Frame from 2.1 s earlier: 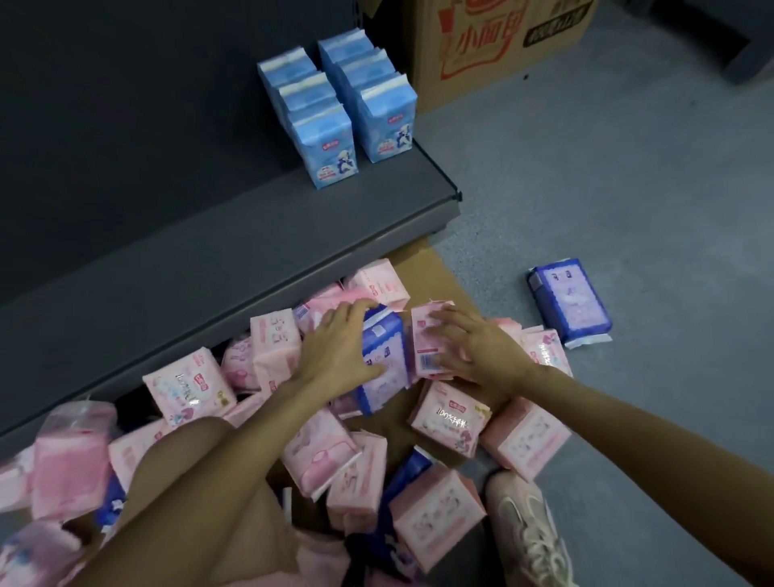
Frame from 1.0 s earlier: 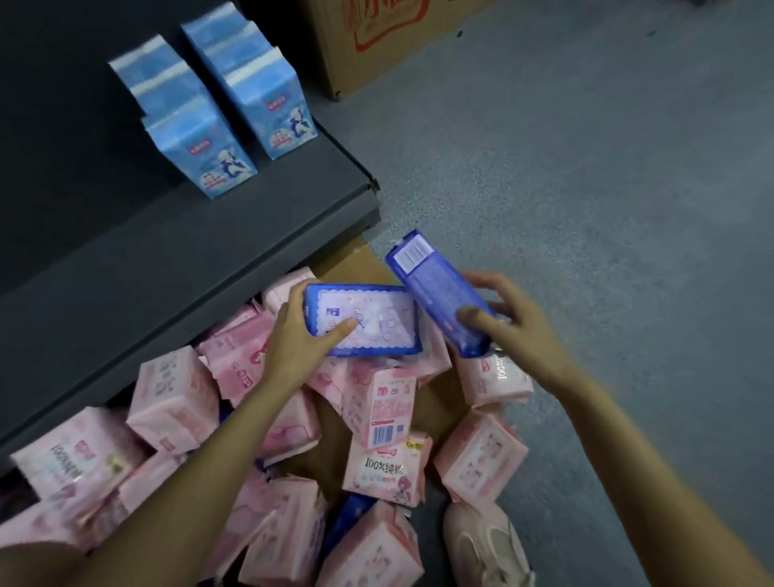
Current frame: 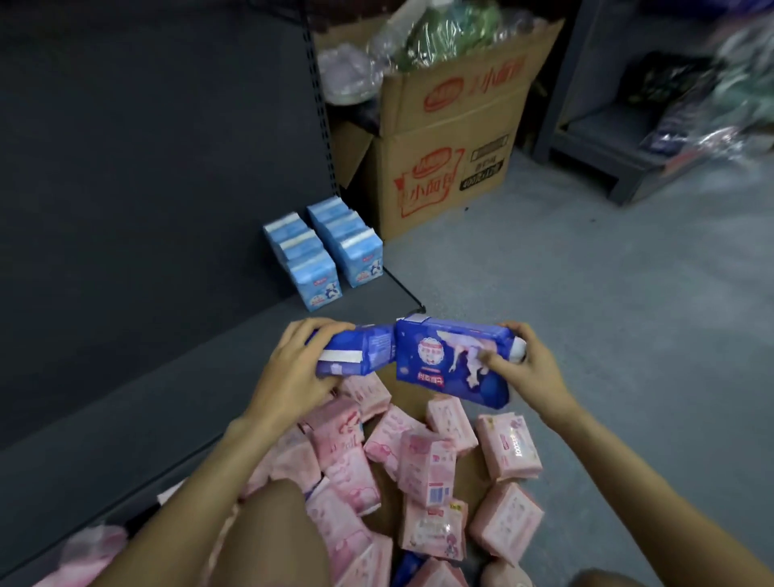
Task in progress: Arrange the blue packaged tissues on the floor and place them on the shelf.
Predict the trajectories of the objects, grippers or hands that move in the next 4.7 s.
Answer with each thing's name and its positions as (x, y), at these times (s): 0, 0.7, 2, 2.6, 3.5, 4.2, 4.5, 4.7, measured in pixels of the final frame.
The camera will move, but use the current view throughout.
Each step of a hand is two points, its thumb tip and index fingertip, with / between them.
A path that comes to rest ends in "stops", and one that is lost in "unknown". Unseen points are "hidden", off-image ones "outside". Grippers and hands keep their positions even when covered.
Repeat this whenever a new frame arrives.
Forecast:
dark blue tissue pack: (357, 350) outside outside outside outside outside hidden hidden
dark blue tissue pack: (455, 359) outside outside outside outside outside hidden hidden
left hand: (335, 373)/(351, 330) outside outside outside outside (117, 187)/(133, 204) (222, 406)/(233, 395) (242, 485)/(243, 471)
right hand: (480, 352)/(495, 334) outside outside outside outside (239, 239)/(226, 229) (308, 409)/(295, 401) (298, 492)/(277, 461)

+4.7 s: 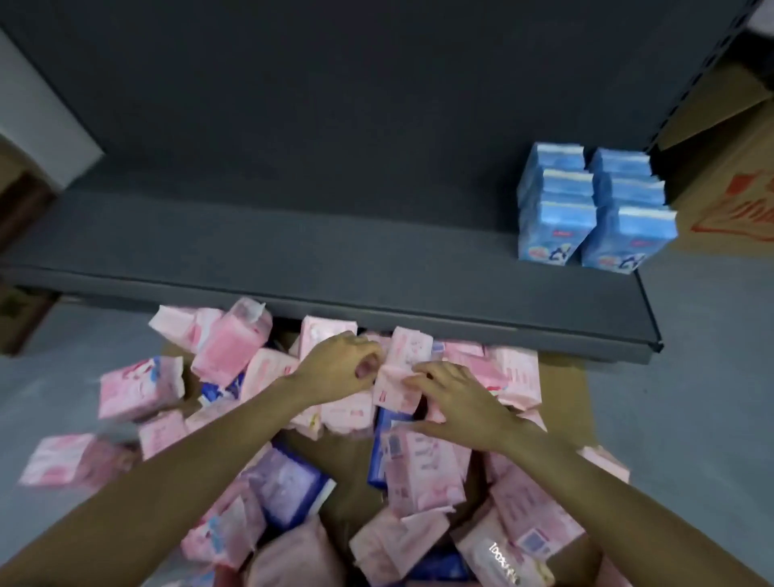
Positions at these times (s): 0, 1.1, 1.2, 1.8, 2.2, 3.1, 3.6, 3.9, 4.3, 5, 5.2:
dark blue tissue pack: (386, 445) (382, 463) (378, 468) (380, 471) (369, 480) (355, 470) (375, 400) (490, 193) hidden hidden hidden
dark blue tissue pack: (438, 566) (438, 566) (438, 566) outside outside (412, 506) (416, 422) (507, 270) outside hidden outside
pale pink cotton tissue pack: (422, 470) (379, 538) (377, 529) stops
left hand: (369, 376)/(374, 365) (362, 486)/(383, 421) (352, 486)/(378, 428) (366, 486)/(372, 432) (360, 488)/(362, 437) (340, 498)/(338, 420) (353, 417)/(362, 361) (435, 250)/(441, 154) unknown
right hand: (410, 426)/(406, 382) (414, 547)/(395, 512) (410, 525)/(401, 499) outside/(428, 586) outside/(424, 557) (438, 538)/(416, 475) (436, 451)/(446, 385) (539, 295)/(584, 215) unknown

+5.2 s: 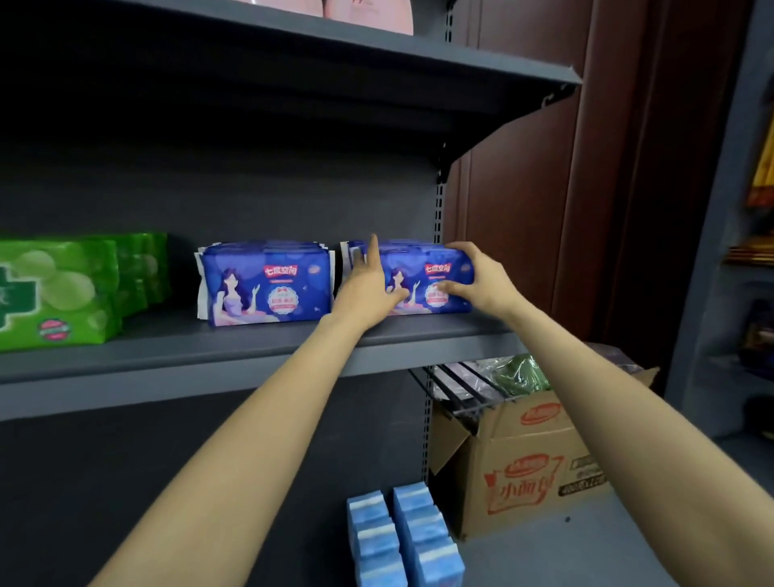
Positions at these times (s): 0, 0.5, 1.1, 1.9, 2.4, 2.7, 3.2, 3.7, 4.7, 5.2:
left hand: (408, 290)/(370, 233) (397, 271)/(394, 258) outside outside outside outside outside outside outside outside
right hand: (437, 285)/(448, 249) (440, 268)/(447, 246) outside outside outside outside outside outside outside outside

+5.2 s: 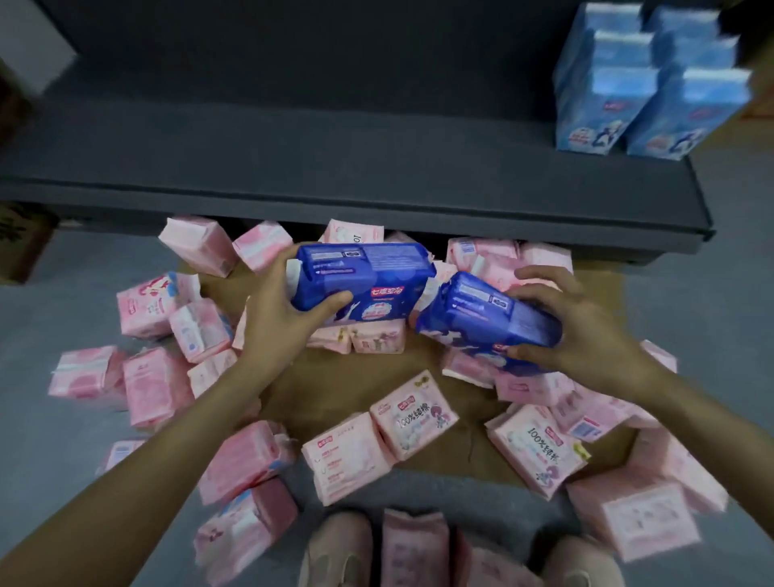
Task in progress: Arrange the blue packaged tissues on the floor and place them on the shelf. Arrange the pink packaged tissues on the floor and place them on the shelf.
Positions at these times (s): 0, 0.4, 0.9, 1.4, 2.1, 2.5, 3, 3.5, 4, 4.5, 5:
dark blue tissue pack: (487, 322) (722, 112) hidden hidden hidden hidden hidden hidden hidden hidden hidden
dark blue tissue pack: (362, 283) (501, 44) hidden hidden hidden hidden hidden hidden hidden hidden hidden
pink tissue pack with cartoon girl: (499, 286) (499, 286) (499, 286) (499, 286) (499, 286) (499, 286) (499, 286) (499, 286) (515, 279) (467, 291) (439, 345)
pink tissue pack with cartoon girl: (528, 357) (528, 357) (528, 357) (528, 357) (528, 357) (528, 357) (528, 357) (528, 357) (527, 355) (539, 345) (541, 368)
left hand: (346, 293)/(315, 252) (486, 45)/outside unknown
right hand: (506, 353)/(503, 295) (765, 135)/(754, 60) unknown

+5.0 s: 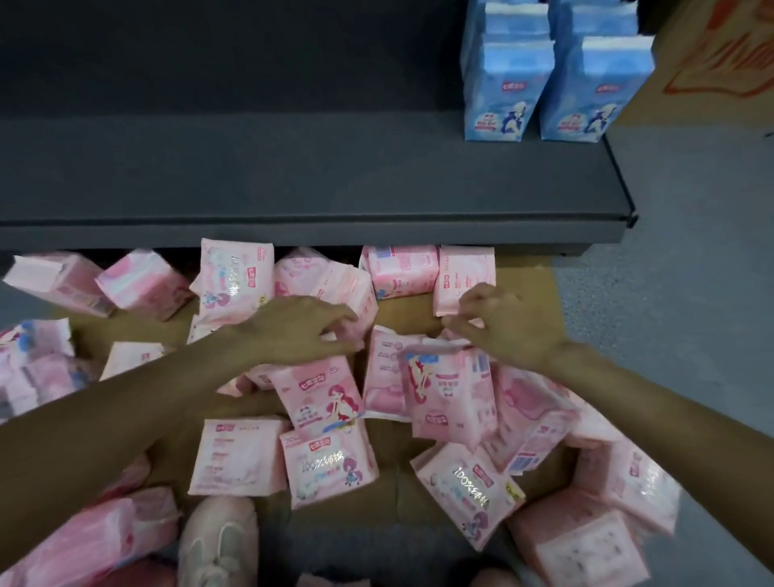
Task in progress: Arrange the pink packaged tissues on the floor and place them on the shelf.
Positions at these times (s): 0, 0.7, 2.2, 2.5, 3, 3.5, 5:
pale pink cotton tissue pack: (346, 298) (348, 328) (351, 348) (367, 342) (348, 313) (263, 103) (326, 35)
pale pink cotton tissue pack: (466, 280) (455, 288) (421, 310) (438, 304) (448, 296) (392, 127) (401, 39)
pink tissue pack with cartoon girl: (317, 393) (324, 438) stops
left hand: (358, 340)/(355, 318) (358, 329)/(346, 285) (361, 347)/(338, 321) (378, 332)/(353, 308) (362, 314)/(349, 267) (276, 133)/(238, 70) (325, 69)/(312, 7)
right hand: (442, 313)/(451, 319) (445, 286)/(458, 263) (412, 330)/(446, 287) (424, 324)/(465, 283) (440, 305)/(481, 264) (389, 142)/(428, 116) (424, 47)/(418, 14)

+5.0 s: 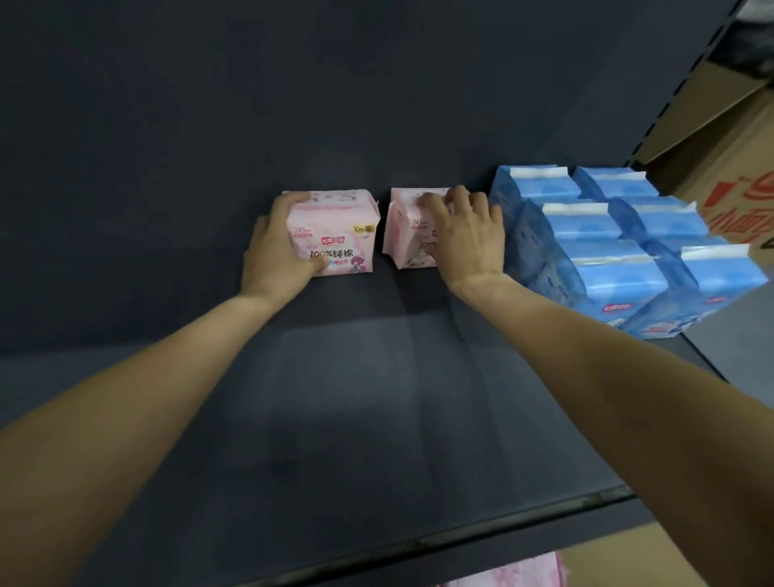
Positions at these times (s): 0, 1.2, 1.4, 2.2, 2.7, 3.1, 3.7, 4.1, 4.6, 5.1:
pale pink cotton tissue pack: outside outside outside outside outside outside outside outside outside (539, 409)
pale pink cotton tissue pack: hidden hidden hidden hidden hidden outside outside outside outside (363, 438)
left hand: (323, 262)/(306, 195) outside outside outside outside outside outside outside/(695, 571) outside/(741, 580) (350, 466)/(344, 330)
right hand: (447, 233)/(436, 199) outside outside outside outside outside outside outside outside (552, 391)/(573, 354)

